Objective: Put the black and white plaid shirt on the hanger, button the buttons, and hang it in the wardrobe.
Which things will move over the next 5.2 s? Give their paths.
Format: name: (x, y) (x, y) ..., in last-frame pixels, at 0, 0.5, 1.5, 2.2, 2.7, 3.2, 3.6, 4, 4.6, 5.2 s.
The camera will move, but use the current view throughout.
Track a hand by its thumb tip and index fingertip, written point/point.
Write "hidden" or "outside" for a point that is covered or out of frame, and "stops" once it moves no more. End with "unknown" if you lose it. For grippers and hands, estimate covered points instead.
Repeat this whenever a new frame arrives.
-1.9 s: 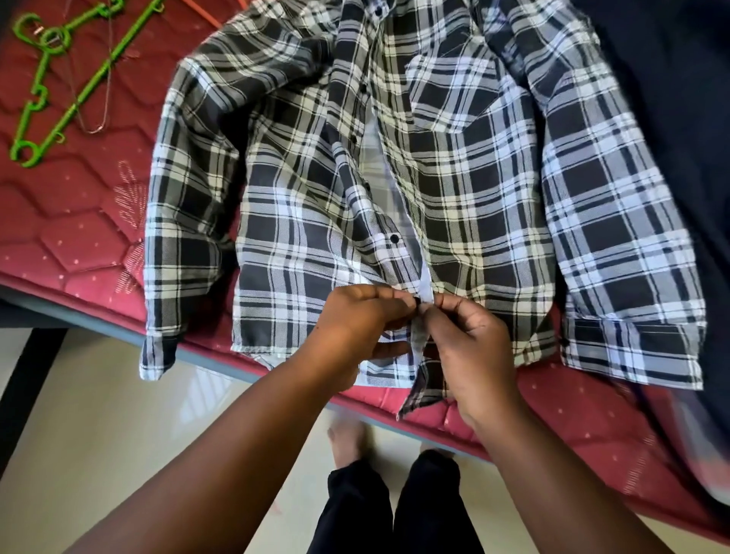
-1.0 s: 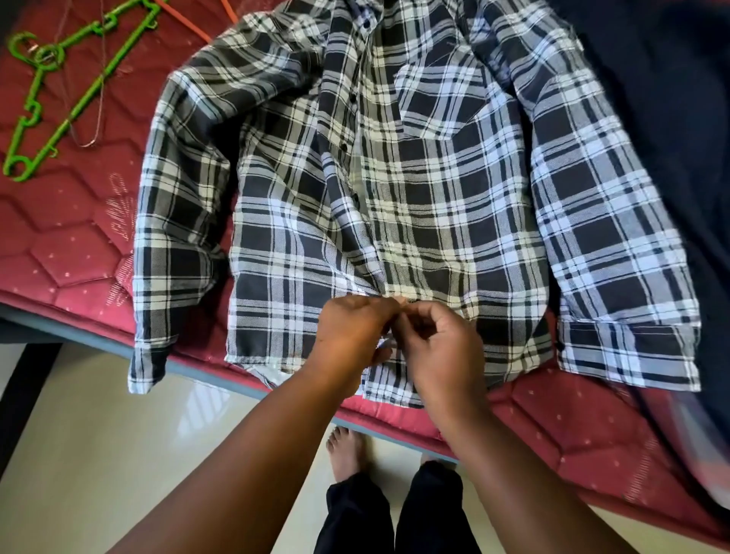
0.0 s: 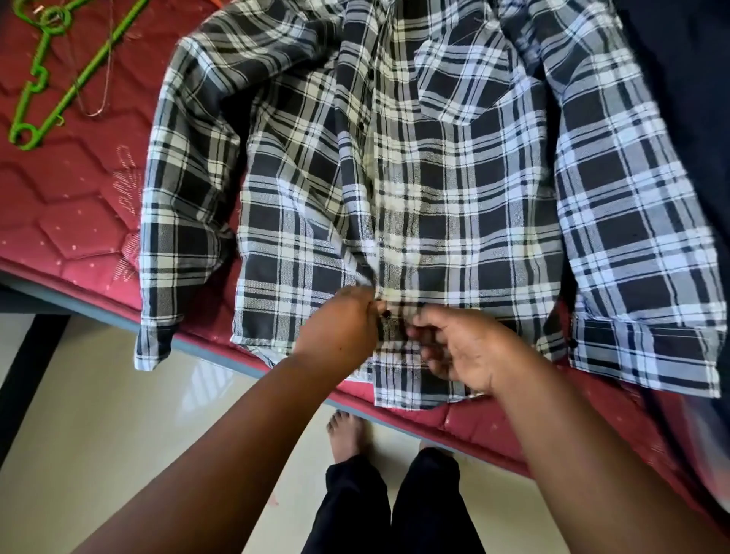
black and white plaid shirt: (399, 171) (397, 173) (398, 176) (418, 150) (400, 149) (392, 149) (391, 155) (391, 153) (395, 154) (394, 140)
left hand: (375, 303)/(371, 313) (365, 247)/(378, 236) (390, 233)/(393, 232) (413, 216)/(419, 211) (401, 221)/(406, 225) (395, 216)/(400, 218) (388, 227)/(400, 224) (364, 171)/(370, 167) (371, 181)/(377, 172) (403, 151)/(408, 157)
right hand: (408, 322)/(407, 330) (380, 243)/(383, 240) (416, 245)/(412, 238) (430, 218)/(422, 219) (407, 228)/(411, 235) (396, 204)/(399, 218) (403, 209)/(406, 221) (410, 162)/(413, 169) (399, 190)/(405, 185) (414, 162)/(414, 154)

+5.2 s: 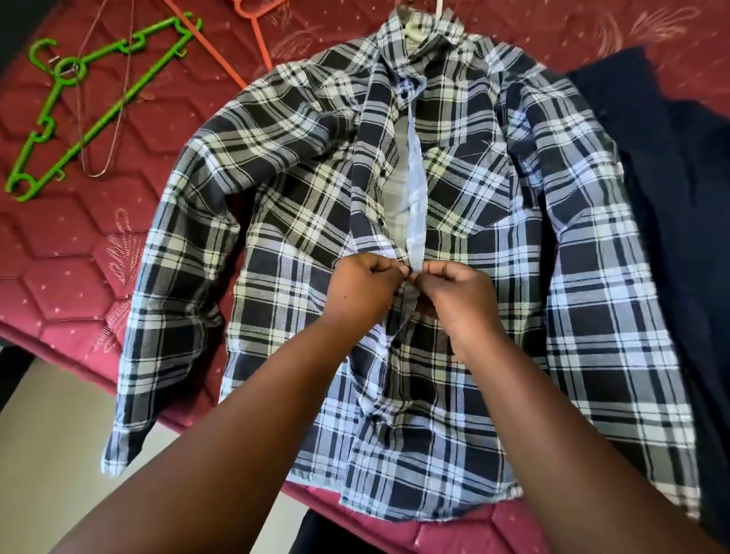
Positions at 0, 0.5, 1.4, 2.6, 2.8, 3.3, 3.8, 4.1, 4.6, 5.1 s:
left hand: (400, 267)/(405, 275) (404, 275)/(400, 283) (385, 285)/(396, 291) (391, 223)/(401, 210) (368, 226)/(373, 222) (366, 227)/(375, 229) (390, 210)/(397, 206) (393, 210)/(403, 206) (402, 212)/(409, 208) (409, 208)/(408, 212)
right hand: (410, 276)/(412, 268) (411, 275)/(409, 276) (416, 285)/(404, 290) (403, 228)/(403, 222) (410, 227)/(409, 221) (400, 225)/(397, 225) (402, 210)/(399, 215) (408, 212)/(404, 218) (418, 212)/(411, 216) (397, 218)/(401, 223)

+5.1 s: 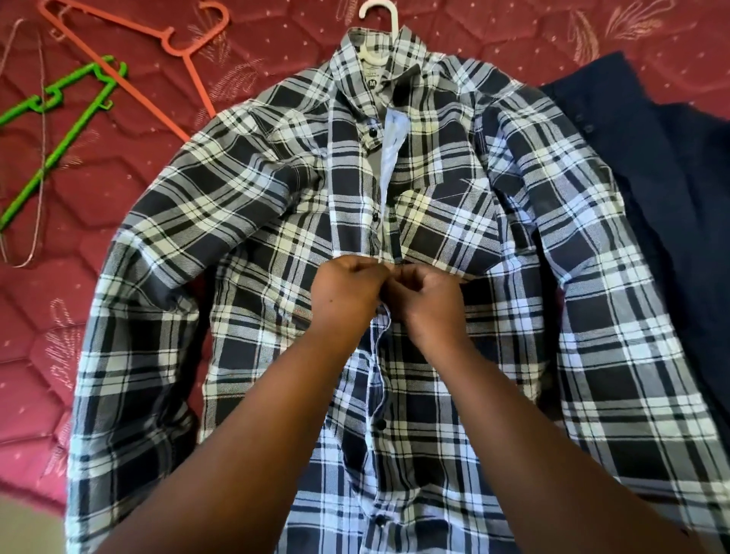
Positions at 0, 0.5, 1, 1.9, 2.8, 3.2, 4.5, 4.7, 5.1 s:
black and white plaid shirt: (379, 308) (377, 307) (378, 301) (386, 295) (387, 297) (385, 294) (380, 291) stops
left hand: (391, 267)/(390, 272) (366, 271)/(366, 265) (362, 225)/(370, 204) (377, 193)/(377, 207) (382, 199)/(375, 201) (380, 209)/(385, 209) (366, 203)/(367, 211) stops
right hand: (378, 278)/(383, 285) (378, 274)/(374, 282) (396, 192)/(398, 216) (406, 207)/(408, 200) (396, 205)/(394, 199) (394, 215)/(392, 217) (377, 200)/(371, 205) stops

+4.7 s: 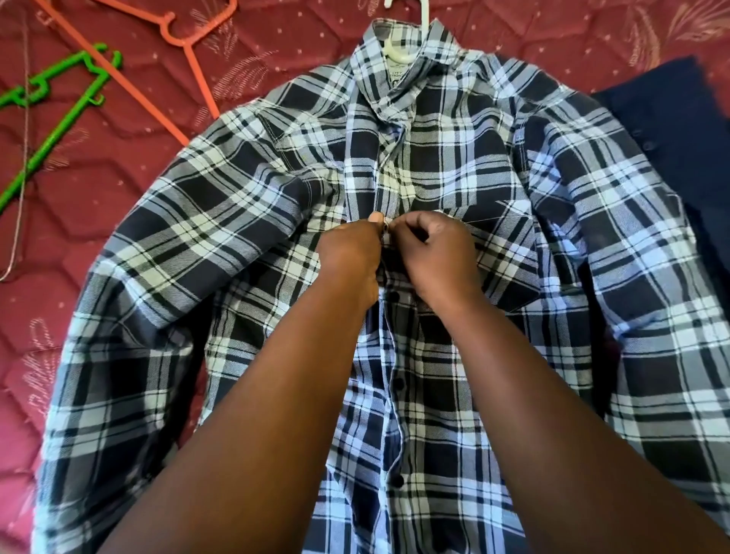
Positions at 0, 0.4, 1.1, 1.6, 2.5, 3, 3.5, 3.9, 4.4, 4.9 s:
black and white plaid shirt: (397, 326) (397, 322) (398, 327) (397, 330) (403, 302) (414, 317) outside hidden hidden hidden
white plastic hanger: (416, 37) (416, 37) (416, 37) (416, 37) (416, 37) (433, 46) (264, 264) hidden hidden hidden
left hand: (383, 222)/(385, 232) (380, 221)/(384, 229) (386, 226)/(379, 237) (374, 223)/(381, 229) (344, 177)/(361, 233) (332, 181)/(360, 237) (180, 417)/(133, 364) unknown
right hand: (397, 221)/(387, 227) (398, 223)/(392, 227) (395, 231)/(396, 230) (396, 230)/(385, 238) (426, 109)/(487, 37) (461, 117)/(492, 120) unknown

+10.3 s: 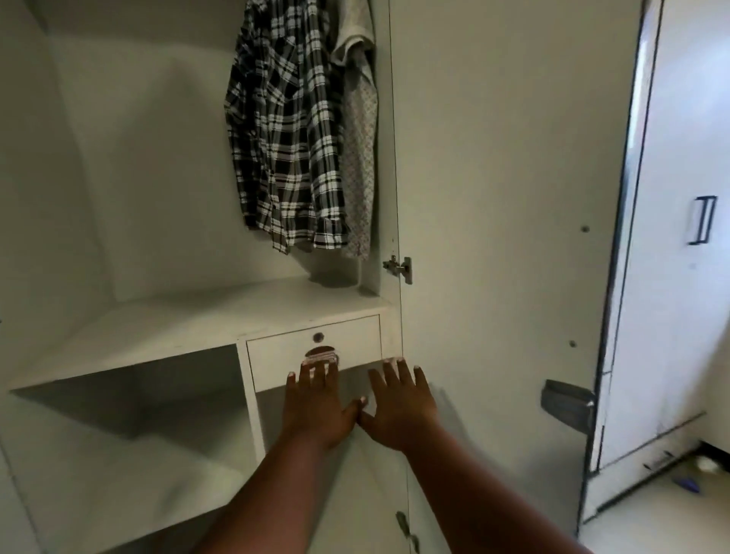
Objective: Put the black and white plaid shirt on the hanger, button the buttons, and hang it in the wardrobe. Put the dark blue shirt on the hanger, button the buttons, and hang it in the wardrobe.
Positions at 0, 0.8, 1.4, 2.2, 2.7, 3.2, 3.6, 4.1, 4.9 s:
left hand: (362, 392)/(331, 353) outside/(628, 529) unknown
right hand: (355, 404)/(373, 360) outside unknown

